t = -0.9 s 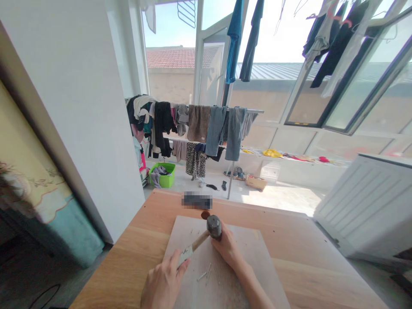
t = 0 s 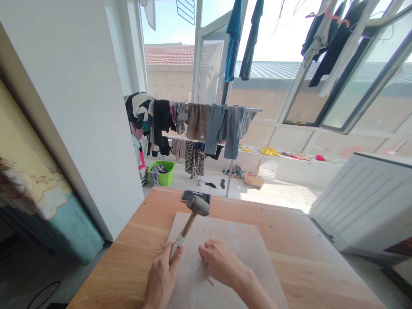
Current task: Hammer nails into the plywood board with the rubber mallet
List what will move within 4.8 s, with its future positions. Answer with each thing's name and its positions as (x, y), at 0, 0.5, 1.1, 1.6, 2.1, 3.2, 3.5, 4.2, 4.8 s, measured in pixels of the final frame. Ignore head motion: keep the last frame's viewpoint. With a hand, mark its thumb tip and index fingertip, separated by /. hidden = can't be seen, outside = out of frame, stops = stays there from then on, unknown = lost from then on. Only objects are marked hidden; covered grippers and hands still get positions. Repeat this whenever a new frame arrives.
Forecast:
rubber mallet: (189, 224) (192, 226) (193, 225) (199, 228) (203, 228) (200, 232) (190, 225) stops
small steel nail: (202, 258) (221, 231) stops
small steel nail: hidden (216, 269) (216, 269) (216, 269) (216, 269) (216, 269) (216, 269) (231, 229) (226, 231)
left hand: (179, 247)/(178, 245) (180, 249)/(180, 250) (180, 250)/(181, 252) (186, 249)/(185, 250) (189, 248)/(187, 248) (187, 254)/(185, 253) (182, 248)/(180, 249) (182, 250)/(181, 254) (182, 251)/(182, 254)
right hand: (214, 262)/(204, 263) (226, 235)/(220, 229) (221, 232)/(218, 222) (220, 232)/(218, 223) (220, 232)/(218, 226) (221, 233)/(219, 219) (230, 250)/(220, 245) (232, 232)/(228, 232) (229, 236)/(226, 234)

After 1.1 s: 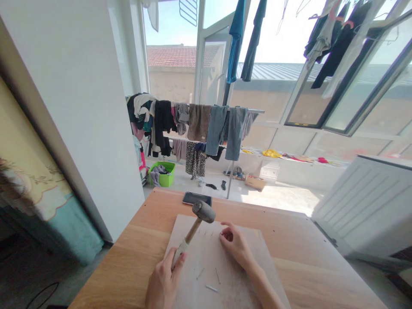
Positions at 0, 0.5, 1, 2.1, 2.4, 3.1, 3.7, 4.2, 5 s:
rubber mallet: (194, 228) (200, 231) (204, 232) (201, 235) (191, 228) (193, 229) (194, 230) (201, 233) (212, 233)
small steel nail: (218, 276) (218, 276) (218, 276) (218, 276) (218, 276) (232, 233) (227, 235) stops
left hand: (181, 254)/(181, 255) (187, 253)/(186, 254) (189, 252)/(188, 252) (187, 259)/(186, 257) (182, 252)/(181, 253) (183, 254)/(182, 258) (183, 255)/(182, 258) (189, 255)/(188, 259) (197, 253)/(195, 253)
right hand: (222, 235)/(219, 225) (221, 236)/(219, 226) (221, 236)/(219, 229) (222, 237)/(220, 222) (231, 254)/(221, 250) (234, 236)/(230, 236) (230, 239)/(228, 238) (230, 239)/(226, 228) (231, 238)/(227, 230)

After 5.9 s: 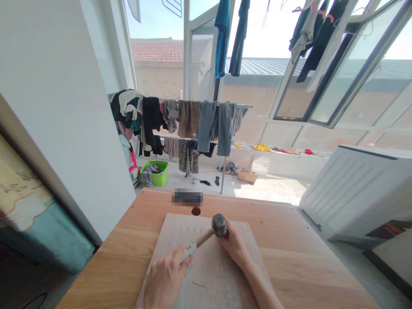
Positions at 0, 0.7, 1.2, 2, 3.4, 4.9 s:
rubber mallet: (205, 238) (183, 224) (185, 225) (188, 227) (217, 237) (188, 224)
small steel nail: (199, 284) (199, 284) (212, 260) (226, 232) hidden hidden
small steel nail: (189, 270) (189, 270) (189, 270) (189, 270) hidden (221, 240)
left hand: (189, 257)/(186, 256) (174, 246)/(175, 251) (176, 249)/(175, 252) (176, 251)/(176, 253) (200, 255)/(197, 252) (175, 246)/(174, 247)
right hand: (222, 235)/(216, 222) (217, 236)/(216, 227) (207, 277)/(194, 276) (228, 234)/(226, 234) (231, 236)/(228, 227) (225, 245)/(220, 243)

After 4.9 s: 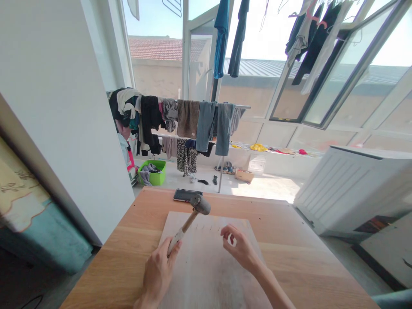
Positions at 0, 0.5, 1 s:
small steel nail: (223, 236) (237, 232) (236, 232)
right hand: (226, 240)/(222, 239) (237, 233)/(236, 232) (237, 233)/(235, 227)

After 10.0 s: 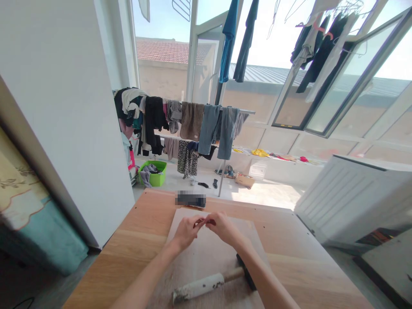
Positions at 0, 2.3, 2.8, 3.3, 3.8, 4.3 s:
rubber mallet: (227, 277) (227, 277) (182, 262) (155, 253) (142, 247) (140, 240)
small steel nail: hidden hidden hidden hidden (192, 244) (213, 232)

